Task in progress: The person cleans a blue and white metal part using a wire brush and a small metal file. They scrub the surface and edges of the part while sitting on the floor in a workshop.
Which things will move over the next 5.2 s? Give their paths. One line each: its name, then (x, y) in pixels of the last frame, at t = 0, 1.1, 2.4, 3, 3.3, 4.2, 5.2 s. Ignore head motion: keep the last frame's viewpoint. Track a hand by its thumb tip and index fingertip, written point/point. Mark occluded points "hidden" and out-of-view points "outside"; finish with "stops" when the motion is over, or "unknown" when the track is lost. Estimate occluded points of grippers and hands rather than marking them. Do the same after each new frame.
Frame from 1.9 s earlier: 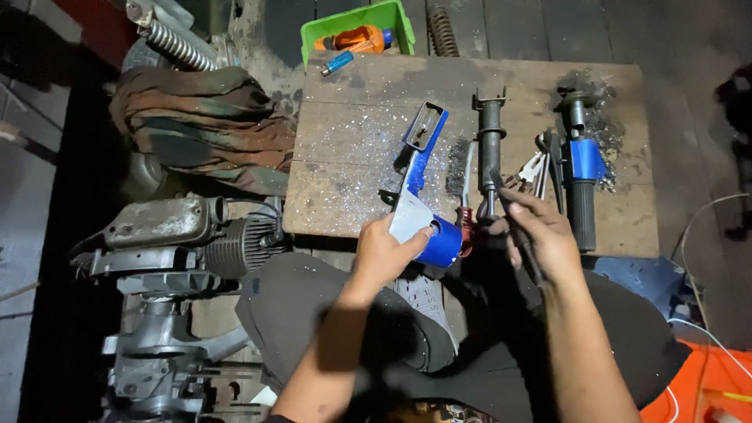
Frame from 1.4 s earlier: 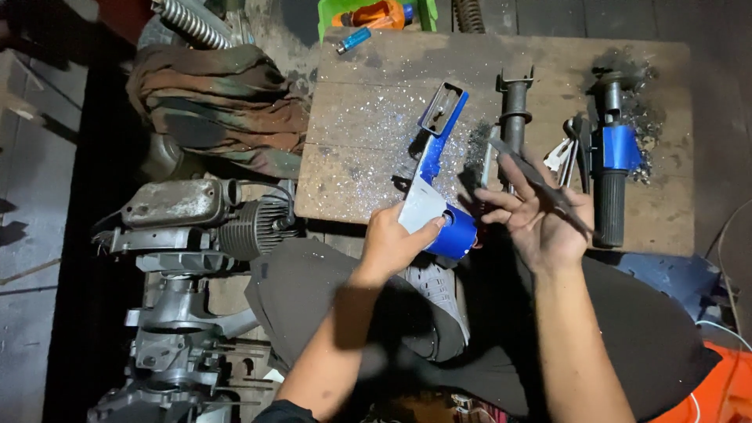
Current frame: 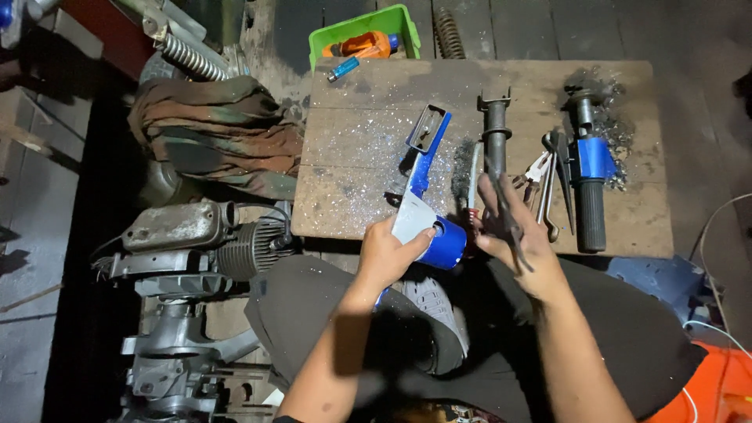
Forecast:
dark metal file: (510, 223) (491, 189) (455, 159) (439, 166) (448, 166) (438, 160) (436, 169)
right hand: (474, 246)/(501, 172) (475, 191)/(472, 179) (423, 173)/(430, 188) (412, 176)/(418, 189) (416, 175)/(422, 196) (415, 176)/(435, 199) (406, 182)/(412, 191)

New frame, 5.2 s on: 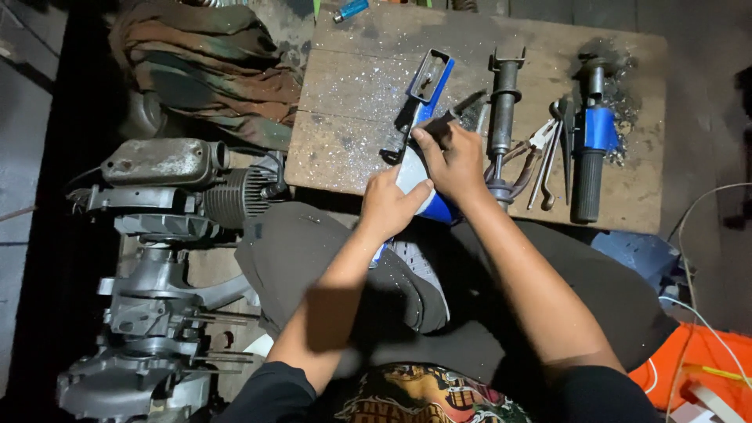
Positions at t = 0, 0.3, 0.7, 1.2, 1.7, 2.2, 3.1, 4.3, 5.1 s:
blue and white metal part: (411, 162) (410, 163) (407, 164) (406, 164) (407, 164) (407, 162) (406, 164) (402, 163) (397, 167)
dark metal file: (448, 118) (444, 112) (443, 126) (434, 131) (430, 136) (438, 126) (432, 124) (446, 155) (418, 153)
left hand: (428, 183)/(417, 184) (427, 182)/(415, 183) (424, 183)/(414, 187) (424, 182)/(414, 187) (423, 182)/(412, 187) (424, 183)/(415, 188) (421, 182)/(410, 188) (415, 182)/(408, 192) (389, 175)/(392, 199)

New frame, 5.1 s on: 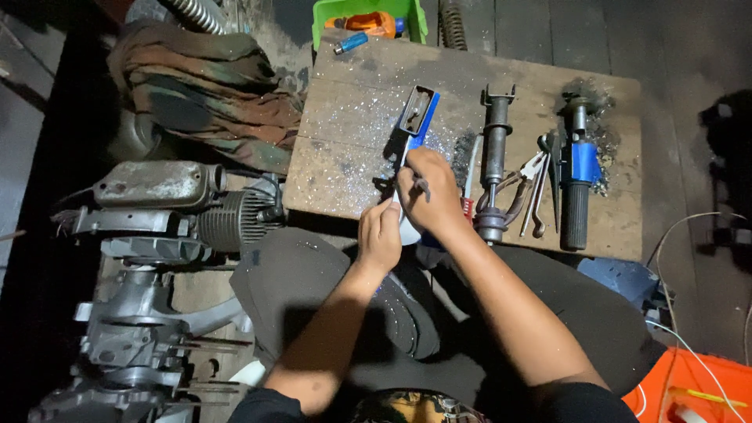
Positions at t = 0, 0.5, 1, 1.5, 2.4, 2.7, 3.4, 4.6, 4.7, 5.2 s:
dark metal file: (419, 183) (428, 192) (433, 185) (424, 182) (422, 181) (425, 182) (441, 184) (429, 173) (431, 183) (438, 170)

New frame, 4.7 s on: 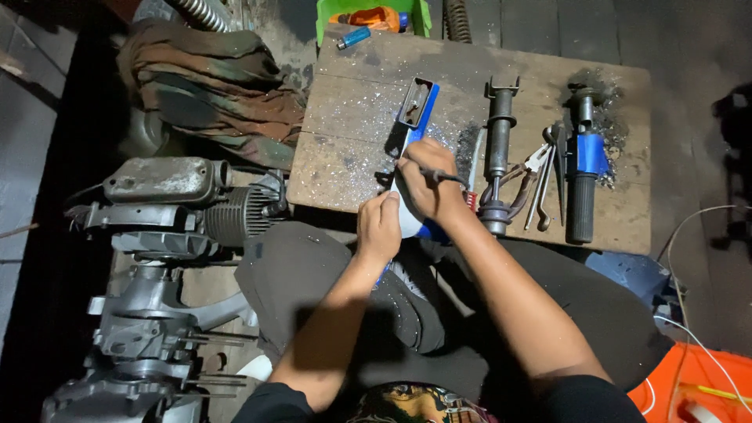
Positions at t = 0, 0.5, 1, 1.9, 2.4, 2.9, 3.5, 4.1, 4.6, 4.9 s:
right hand: (403, 158)/(410, 173) (410, 153)/(416, 168) (404, 159)/(411, 176) (408, 140)/(420, 174) (415, 151)/(416, 179) (413, 154)/(416, 164) (411, 165)/(421, 173) (408, 156)/(419, 171) (404, 157)/(414, 170) (401, 151)/(410, 165)

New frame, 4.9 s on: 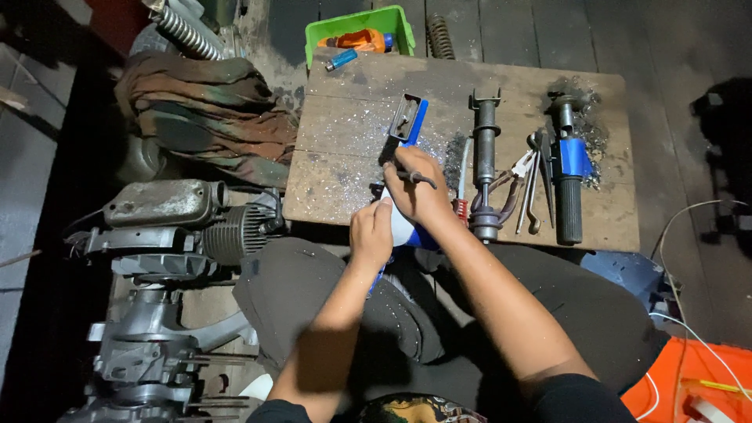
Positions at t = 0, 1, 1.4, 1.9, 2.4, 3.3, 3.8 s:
dark metal file: (410, 176) (454, 152) (450, 156) (450, 151) (450, 151) (414, 169) (410, 162)
left hand: (385, 199)/(388, 227) (375, 197)/(380, 196) (369, 194)/(388, 209) (378, 198)/(390, 205) (375, 198)/(386, 201) (377, 197)/(390, 205) (376, 196)/(389, 215)
right hand: (389, 163)/(398, 176) (425, 131)/(409, 161) (415, 141)/(417, 169) (415, 138)/(410, 165) (412, 137)/(408, 164) (374, 166)/(404, 181) (392, 162)/(404, 176)

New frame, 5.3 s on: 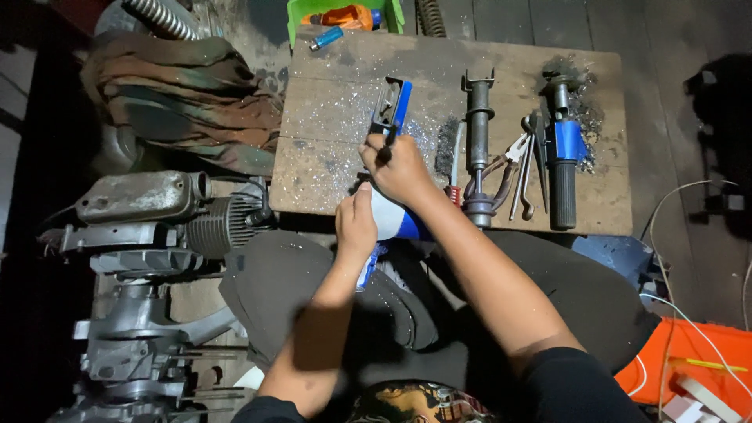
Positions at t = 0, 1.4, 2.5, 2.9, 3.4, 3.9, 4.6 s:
dark metal file: (385, 152) (378, 140) (403, 171) (396, 173) (401, 160) (393, 156) (397, 141)
left hand: (365, 188)/(377, 211) (365, 186)/(379, 208) (368, 186)/(378, 215) (368, 185)/(379, 213) (376, 188)/(389, 194) (369, 183)/(380, 190) (373, 165)/(380, 162)
right hand: (364, 148)/(374, 164) (364, 147)/(376, 164) (369, 150)/(389, 176) (365, 154)/(386, 175) (373, 155)/(393, 170) (376, 154)/(388, 166) (372, 147)/(384, 147)

